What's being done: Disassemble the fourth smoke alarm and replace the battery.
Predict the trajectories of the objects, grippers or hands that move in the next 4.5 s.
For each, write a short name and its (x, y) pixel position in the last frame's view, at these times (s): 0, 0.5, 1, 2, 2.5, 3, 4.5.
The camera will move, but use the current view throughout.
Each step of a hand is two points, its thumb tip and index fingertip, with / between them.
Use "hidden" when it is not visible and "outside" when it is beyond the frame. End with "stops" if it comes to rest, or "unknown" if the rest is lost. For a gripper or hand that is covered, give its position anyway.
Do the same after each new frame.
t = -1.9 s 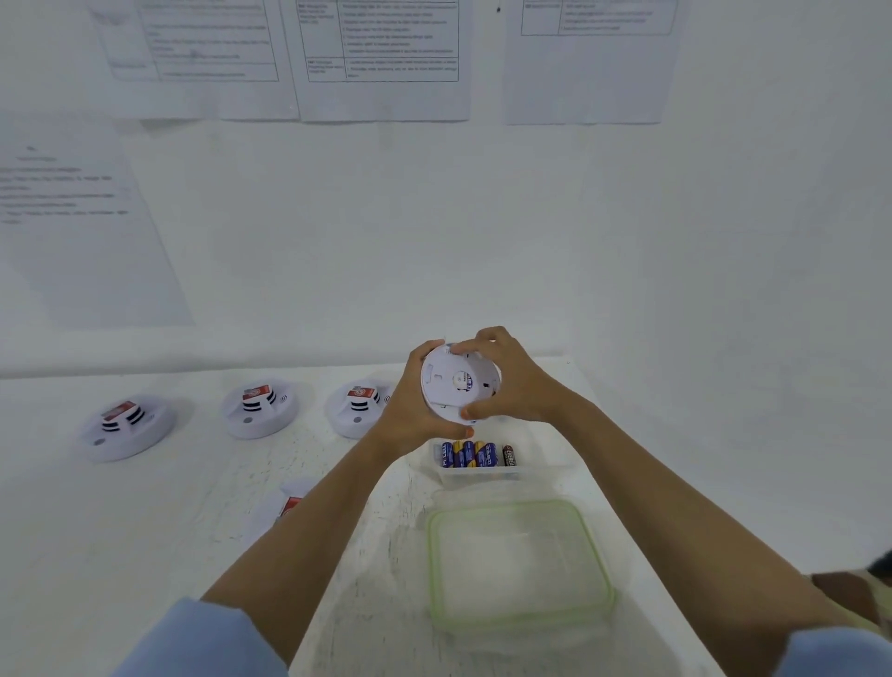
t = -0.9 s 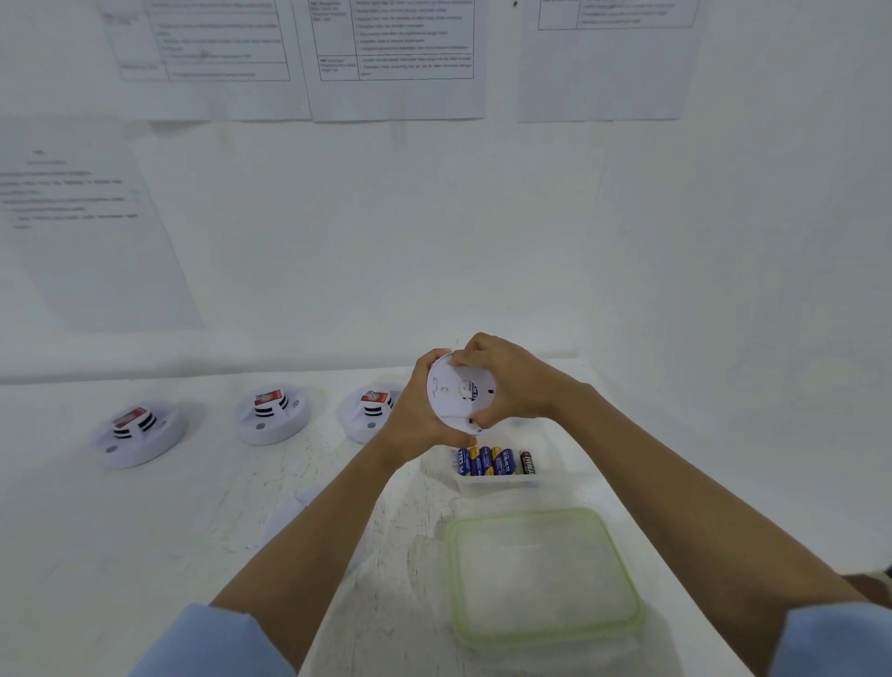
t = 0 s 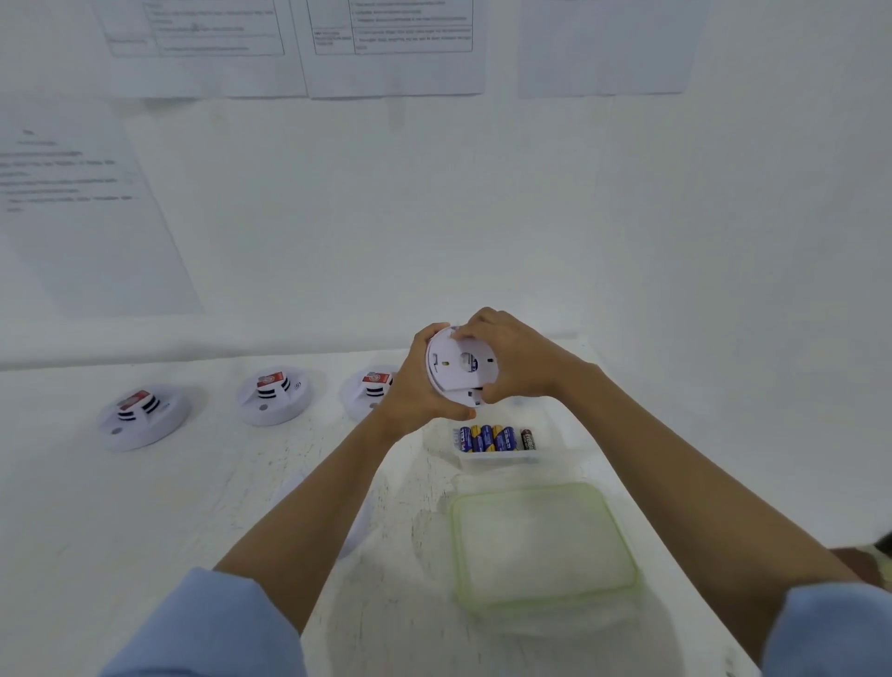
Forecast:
round white smoke alarm: (461, 367) (441, 400) (445, 438) (464, 368) (475, 363) (474, 366) (468, 350)
white mounting plate: (467, 362) (505, 456) (523, 530) stops
blue and yellow battery: hidden (457, 402) (464, 437) (481, 371) (493, 371) hidden (562, 437)
black battery: hidden (467, 397) (472, 431) (493, 385) (502, 367) (494, 367) (548, 437)
left hand: (475, 416)/(453, 334) (465, 468)/(425, 369) (472, 504)/(435, 403) (483, 419)/(453, 339) (495, 412)/(463, 334) (494, 417)/(460, 335) (485, 396)/(452, 323)
right hand: (475, 396)/(457, 333) (534, 503)/(495, 430) (485, 461)/(472, 408) (485, 380)/(475, 349) (489, 388)/(484, 348) (543, 450)/(528, 410) (537, 371)/(538, 371)

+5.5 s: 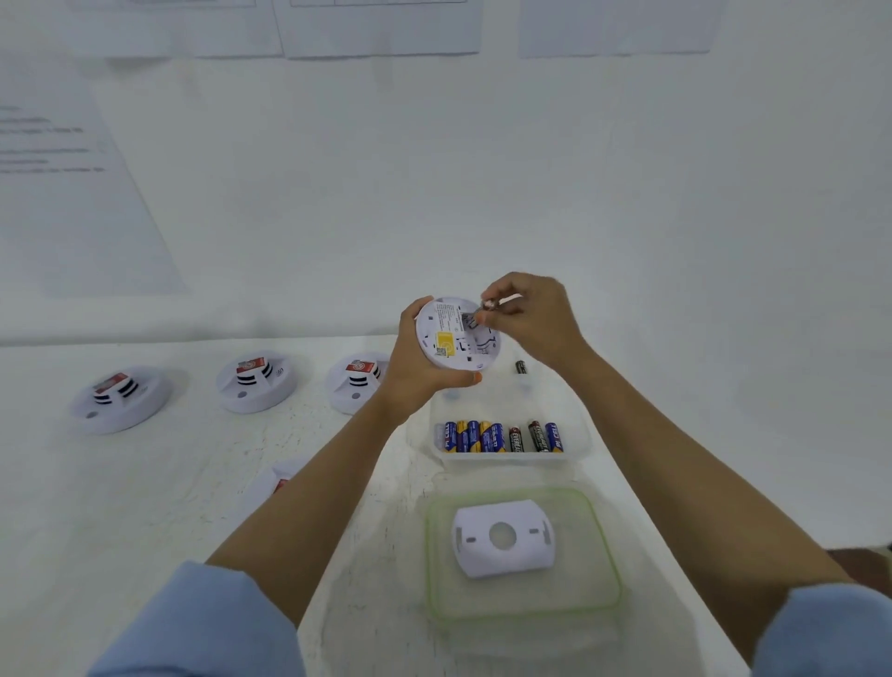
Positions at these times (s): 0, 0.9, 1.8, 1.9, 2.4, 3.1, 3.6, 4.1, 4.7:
round white smoke alarm: (459, 335) (471, 343) (450, 336) (450, 336) (455, 337) (449, 336) (439, 335) (416, 390) (422, 459)
black and red battery: (489, 304) (486, 338) (462, 333) (462, 333) (467, 332) (463, 335) (454, 335) (432, 389) (440, 459)
black and red battery: (520, 367) hidden hidden (505, 363) (486, 316) (475, 333) (468, 333) (447, 386) (456, 451)
left hand: (476, 386)/(438, 309) (482, 397)/(457, 310) (466, 387)/(435, 307) (466, 386)/(435, 306) (469, 388)/(439, 306) (467, 391)/(432, 310) (462, 388)/(421, 305) (436, 451)/(396, 358) (438, 537)/(397, 421)
right hand: (479, 318)/(484, 303) (484, 362)/(477, 331) (513, 350)/(506, 351) (510, 356)/(503, 355) (486, 323)/(489, 312) (463, 321)/(466, 296) (465, 320)/(461, 332) (486, 460)/(478, 423) (514, 574)/(488, 505)

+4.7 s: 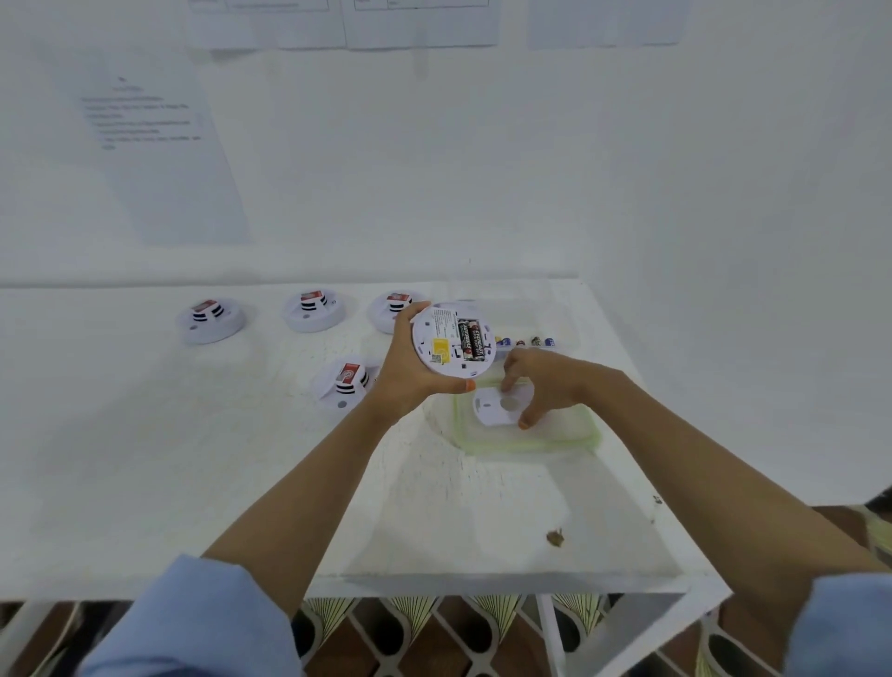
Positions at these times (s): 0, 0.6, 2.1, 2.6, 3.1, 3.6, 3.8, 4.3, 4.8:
round white smoke alarm: (453, 341) (453, 310) (459, 294) (460, 271) (473, 267) (473, 261) (471, 257) (361, 279) (230, 352)
white mounting plate: (507, 405) (509, 409) (472, 280) (465, 269) (476, 265) (481, 259) hidden hidden hidden
black and red battery: (466, 341) (465, 310) hidden hidden hidden hidden hidden hidden hidden
black and red battery: (477, 339) (476, 309) hidden hidden hidden hidden hidden hidden hidden
left hand: (464, 393)/(434, 316) (467, 357)/(436, 284) (485, 327)/(457, 293) (479, 311)/(453, 247) (488, 304)/(461, 245) (499, 285)/(472, 248) (491, 290)/(459, 205) (351, 292)/(349, 259) (226, 370)/(225, 320)
right hand: (518, 426)/(499, 387) (511, 428)/(494, 384) (478, 307)/(467, 263) (471, 286)/(453, 246) (483, 283)/(465, 247) (471, 256)/(464, 239) (453, 261)/(459, 235) (362, 279)/(366, 247) (219, 373)/(241, 321)

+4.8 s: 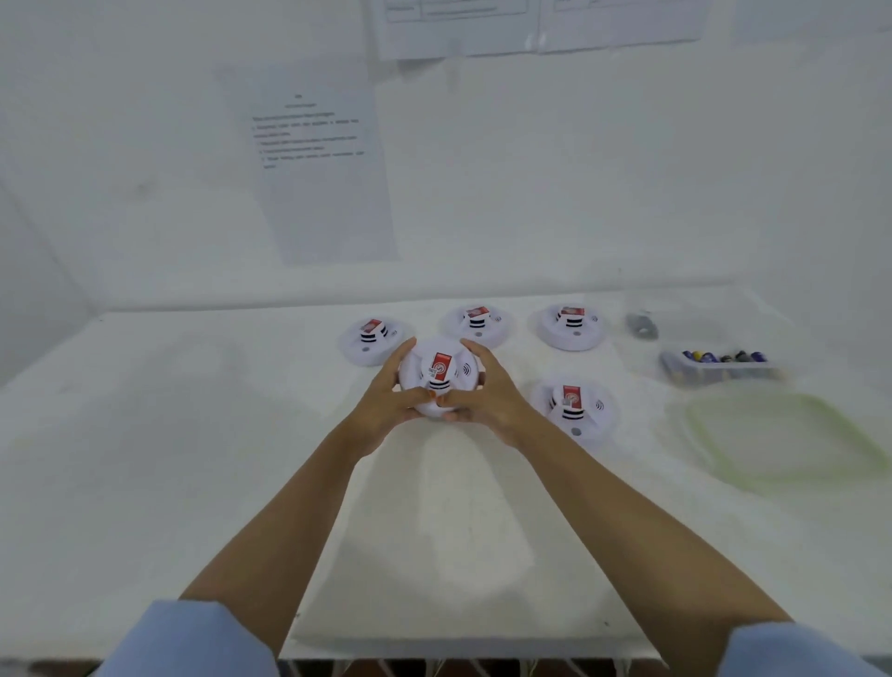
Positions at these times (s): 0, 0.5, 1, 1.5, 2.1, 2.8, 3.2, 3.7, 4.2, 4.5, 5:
round white smoke alarm: (439, 375) (423, 390) (424, 390) (424, 386) (421, 393) stops
left hand: (440, 396)/(421, 341) (420, 402)/(403, 354) (423, 400)/(401, 354) (420, 402)/(402, 354) (410, 407)/(405, 362) stops
right hand: (436, 400)/(449, 343) (420, 415)/(435, 361) (419, 413)/(439, 361) (433, 400)/(442, 353) (431, 405)/(434, 364) stops

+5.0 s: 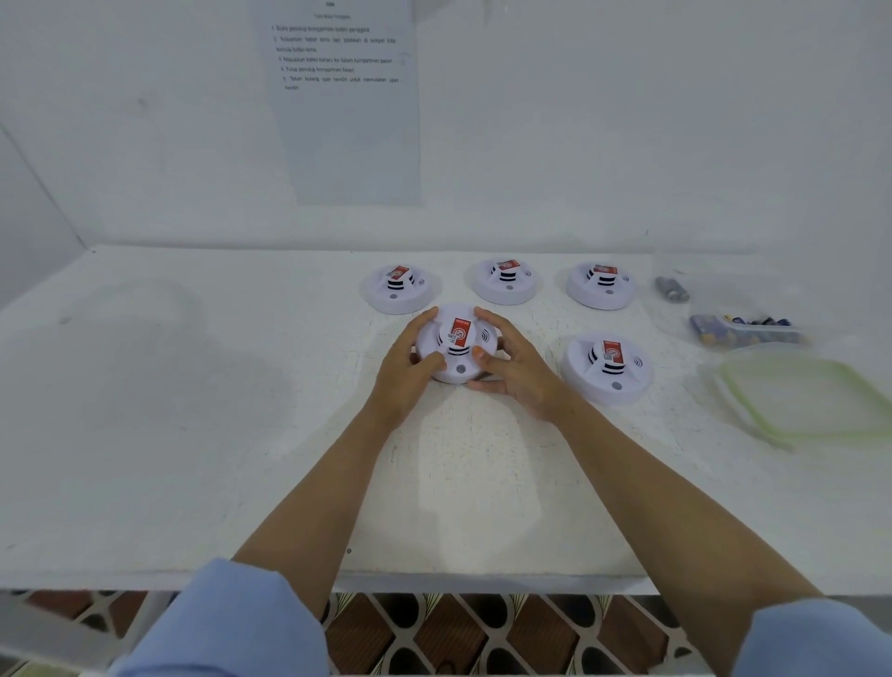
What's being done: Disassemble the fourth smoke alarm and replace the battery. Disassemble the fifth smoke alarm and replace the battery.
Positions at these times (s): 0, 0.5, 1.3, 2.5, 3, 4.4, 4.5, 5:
round white smoke alarm: (400, 288) (400, 288) (400, 288) (528, 242) (762, 245) (759, 250) (758, 246) (748, 248)
left hand: (440, 355)/(435, 311) (435, 354)/(429, 314) (394, 292)/(370, 263) (531, 276)/(500, 218) (764, 289)/(717, 213) (788, 290)/(728, 226) (781, 289)/(729, 222) (754, 291)/(732, 223)
right hand: (468, 348)/(469, 313) (463, 351)/(468, 317) (428, 284)/(434, 254) (532, 277)/(535, 216) (770, 270)/(752, 213) (757, 265)/(758, 239) (756, 265)/(761, 221) (750, 267)/(738, 223)

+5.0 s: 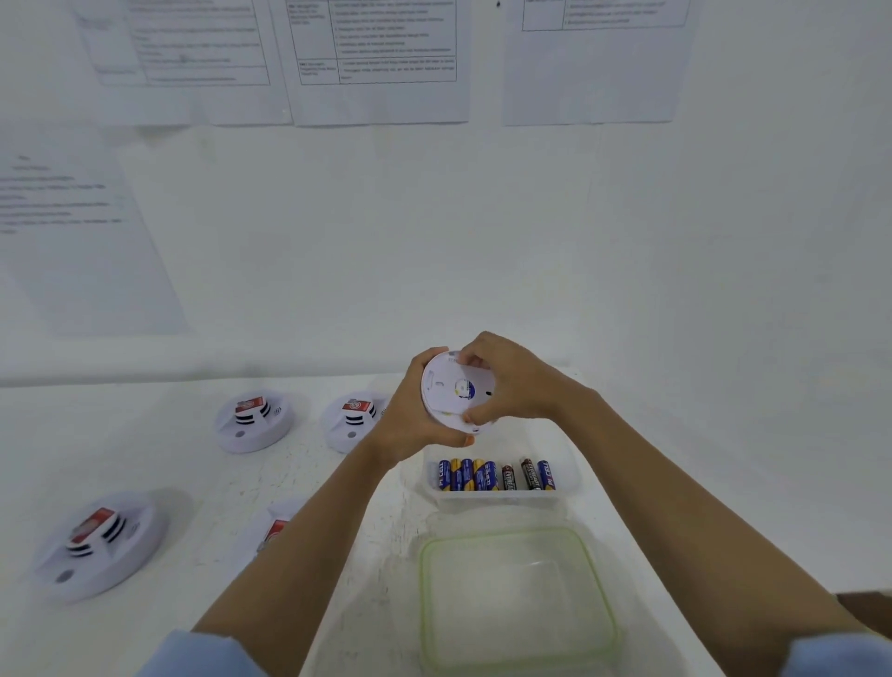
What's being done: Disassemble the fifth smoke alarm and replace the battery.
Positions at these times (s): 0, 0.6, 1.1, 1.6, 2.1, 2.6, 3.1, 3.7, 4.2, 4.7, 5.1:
round white smoke alarm: (459, 392) (451, 396) (456, 402) (454, 407) (455, 403) (451, 410) (431, 437) (443, 452) (440, 417) (442, 404) (442, 401)
white mounting plate: (463, 389) (455, 392) (461, 399) (461, 400) (463, 393) (470, 399) (509, 531) (515, 588) stops
blue and yellow battery: hidden hidden hidden hidden hidden hidden (447, 442) (465, 451) (459, 421) (462, 407) (492, 433)
left hand: (471, 442)/(455, 360) (460, 446)/(448, 363) (463, 456)/(456, 370) (465, 460)/(454, 372) (470, 455)/(455, 370) (465, 468)/(451, 377) (446, 503)/(415, 404) (465, 524)/(428, 419) (456, 484)/(431, 385) (461, 460)/(431, 370) (456, 460)/(428, 368)
right hand: (462, 414)/(458, 361) (460, 425)/(448, 364) (465, 436)/(458, 373) (462, 442)/(452, 374) (466, 429)/(454, 365) (476, 438)/(464, 375) (531, 577)/(498, 500) (473, 470)/(460, 424) (457, 437)/(452, 399) (459, 434)/(454, 392) (495, 470)/(488, 416)

